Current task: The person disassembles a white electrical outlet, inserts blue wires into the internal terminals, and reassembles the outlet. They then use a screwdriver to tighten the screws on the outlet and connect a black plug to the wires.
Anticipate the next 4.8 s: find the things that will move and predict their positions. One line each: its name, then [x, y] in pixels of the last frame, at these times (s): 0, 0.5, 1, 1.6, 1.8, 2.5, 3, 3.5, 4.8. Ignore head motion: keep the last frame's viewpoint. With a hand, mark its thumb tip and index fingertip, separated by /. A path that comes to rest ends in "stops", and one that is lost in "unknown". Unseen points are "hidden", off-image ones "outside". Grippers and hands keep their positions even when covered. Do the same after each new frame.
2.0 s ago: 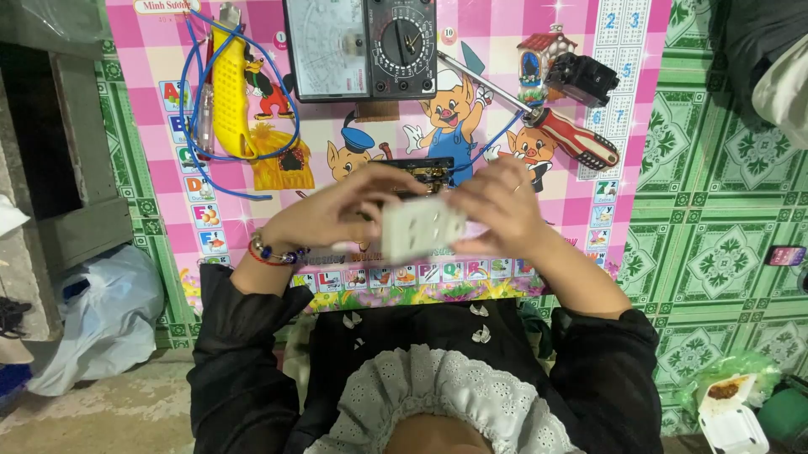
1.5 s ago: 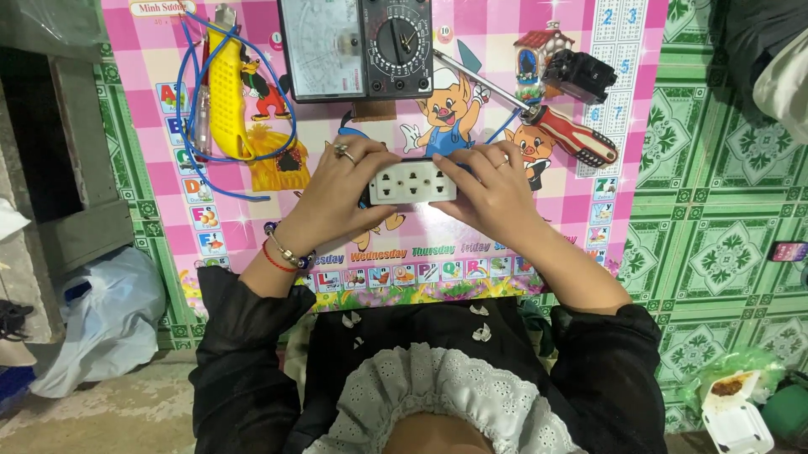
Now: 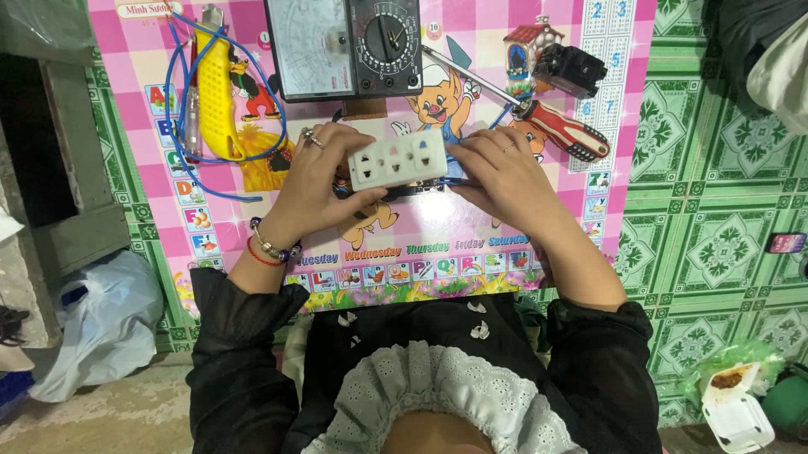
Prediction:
white outlet cover: [396, 160] [394, 154] [392, 152] [379, 127] [371, 123] stops
black outlet base with blue wires: [398, 189] [394, 187] [384, 203] [405, 187] [400, 208] [388, 183] [392, 196] [402, 219] [400, 206]
left hand: [385, 191]/[372, 142] [384, 186]/[368, 139] [375, 176]/[362, 135] [397, 184]/[379, 124] [423, 241]/[431, 181] [405, 203]/[408, 158] [397, 217]/[414, 179] [408, 243]/[423, 201] [414, 230]/[418, 184]
right hand: [451, 185]/[447, 149] [449, 176]/[453, 166] [423, 202]/[422, 198] [458, 186]/[451, 192] [452, 200]/[442, 209] [440, 183]/[438, 179] [442, 190]/[438, 195] [445, 214]/[445, 203] [443, 192]/[433, 189]

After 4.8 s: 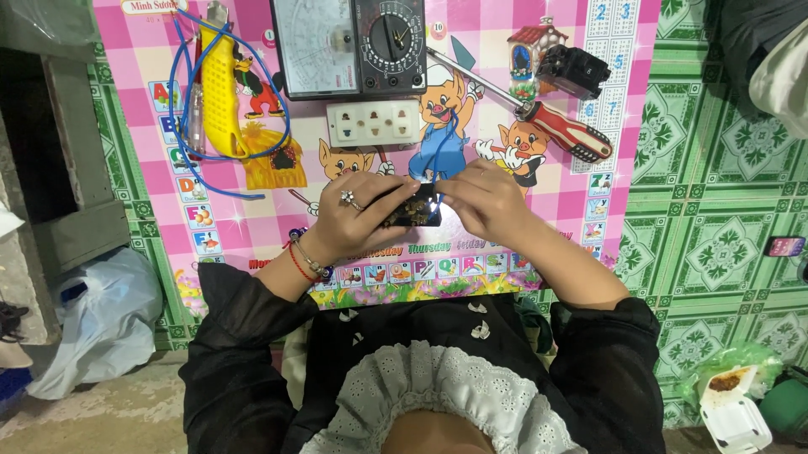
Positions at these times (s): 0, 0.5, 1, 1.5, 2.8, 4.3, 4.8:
black outlet base with blue wires: [401, 207] [396, 203] [404, 218] [406, 220] [402, 219] [408, 236] [407, 222]
left hand: [415, 230]/[420, 184] [413, 219]/[407, 178] [415, 237]/[416, 194] [423, 235]/[420, 194] [422, 242]/[422, 191] [420, 263]/[430, 213] [411, 232]/[426, 207]
right hand: [444, 193]/[435, 190] [470, 174]/[465, 166] [460, 204]/[429, 188] [441, 217]/[440, 212] [436, 220]/[435, 213] [446, 243]/[453, 239] [442, 226]/[454, 238]

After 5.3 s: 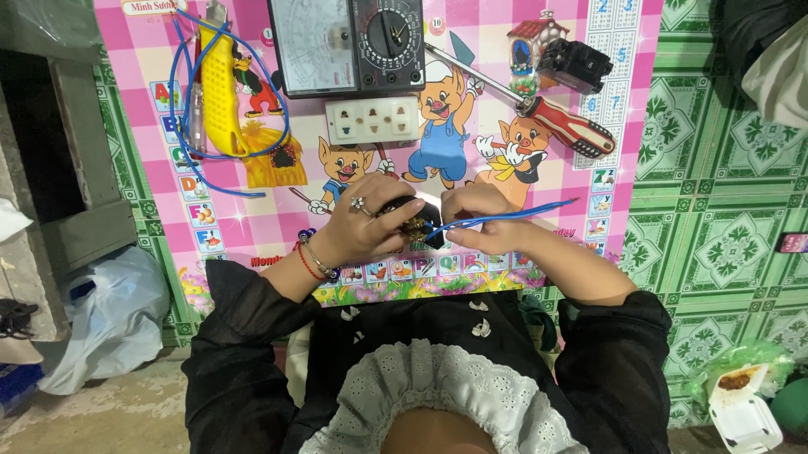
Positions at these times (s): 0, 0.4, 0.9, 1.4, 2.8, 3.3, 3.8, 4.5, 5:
white outlet cover: [372, 120] [372, 120] [372, 120] [372, 120] [372, 120] [372, 120] [374, 120] [363, 121] [414, 171]
black outlet base with blue wires: [408, 221] [410, 210] [406, 200] [404, 194] [404, 187] [402, 180] [409, 178] [419, 167] [419, 165]
left hand: [416, 234]/[425, 204] [418, 223]/[429, 192] [414, 216]/[425, 188] [416, 207]/[423, 173] [424, 206]/[419, 162] [423, 197]/[422, 159] [381, 147]/[368, 103] [365, 148]/[347, 116] [418, 198]/[406, 148]
right hand: [442, 230]/[447, 230] [445, 212]/[456, 228] [447, 206]/[455, 220] [441, 193]/[454, 208] [447, 161]/[460, 189] [446, 169]/[458, 189] [449, 162]/[454, 176] [467, 147]/[475, 162] [461, 148]/[468, 166]

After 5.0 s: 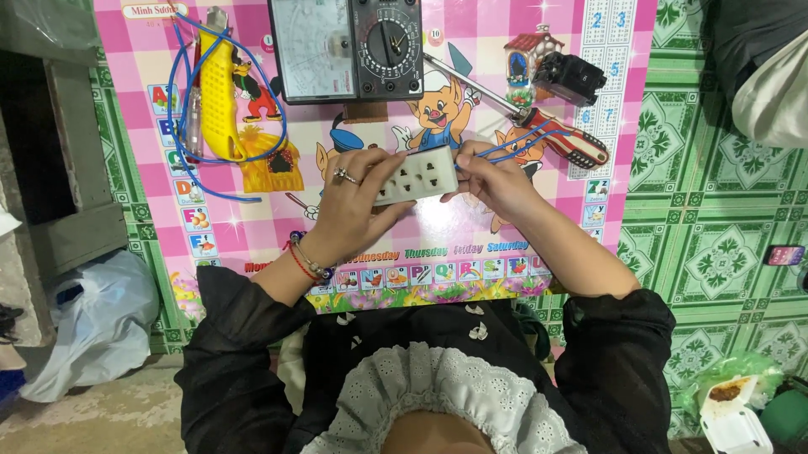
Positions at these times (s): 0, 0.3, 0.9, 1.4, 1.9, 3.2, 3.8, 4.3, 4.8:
black outlet base with blue wires: [415, 173] [416, 173] [415, 173] [416, 173] [416, 175] [399, 173] [402, 174] [402, 174] [412, 167]
left hand: [415, 205]/[403, 155] [413, 208]/[402, 158] [409, 204]/[400, 159] [413, 206]/[402, 158] [411, 202]/[406, 164] [396, 192]/[399, 149] [408, 205]/[398, 154] [412, 199]/[413, 154] [423, 189]/[422, 147]
right hand: [457, 156]/[464, 174] [462, 156]/[468, 170] [461, 154]/[464, 172] [461, 155]/[466, 172] [464, 161]/[471, 176] [528, 119]/[538, 100] [439, 191]/[425, 180] [441, 192]/[430, 169] [441, 96]/[429, 87]

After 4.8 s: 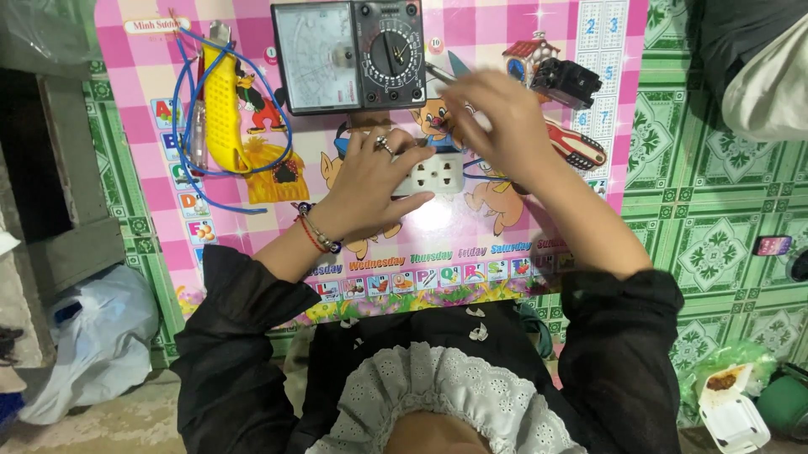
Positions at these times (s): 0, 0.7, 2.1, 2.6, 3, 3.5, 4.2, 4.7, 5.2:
right hand: [450, 99]/[438, 91] [402, 50]/[408, 50] [436, 167]/[440, 169] [434, 171]/[436, 165] [435, 170]/[437, 170] [433, 172]/[433, 169] [429, 180]/[431, 166] [428, 177]/[430, 172] [426, 179]/[443, 161]

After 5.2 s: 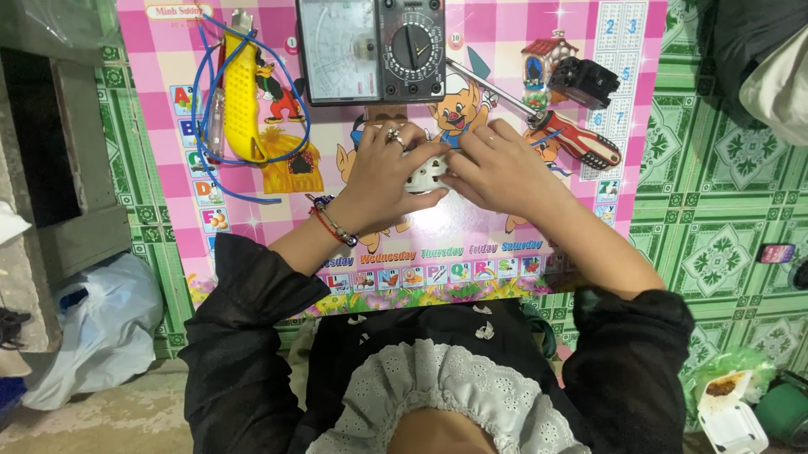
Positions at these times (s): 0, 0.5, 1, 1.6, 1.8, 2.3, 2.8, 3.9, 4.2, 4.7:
white outlet cover: [418, 173] [419, 171] [417, 170] [417, 170] [415, 171] [417, 171] [417, 171] [430, 169] [433, 164] [437, 163]
red and white screwdriver: [554, 122] [554, 122] [554, 122] [554, 122] [554, 122] [554, 122] [554, 122] [722, 111] [640, 164] [541, 145]
right hand: [440, 176]/[456, 158] [450, 163]/[445, 162] [430, 174]/[444, 167] [421, 170]/[423, 170] [424, 166]/[423, 166] [417, 171]/[422, 167] [422, 169]/[424, 168] outside [739, 232]/[666, 120] [601, 178]/[677, 89]

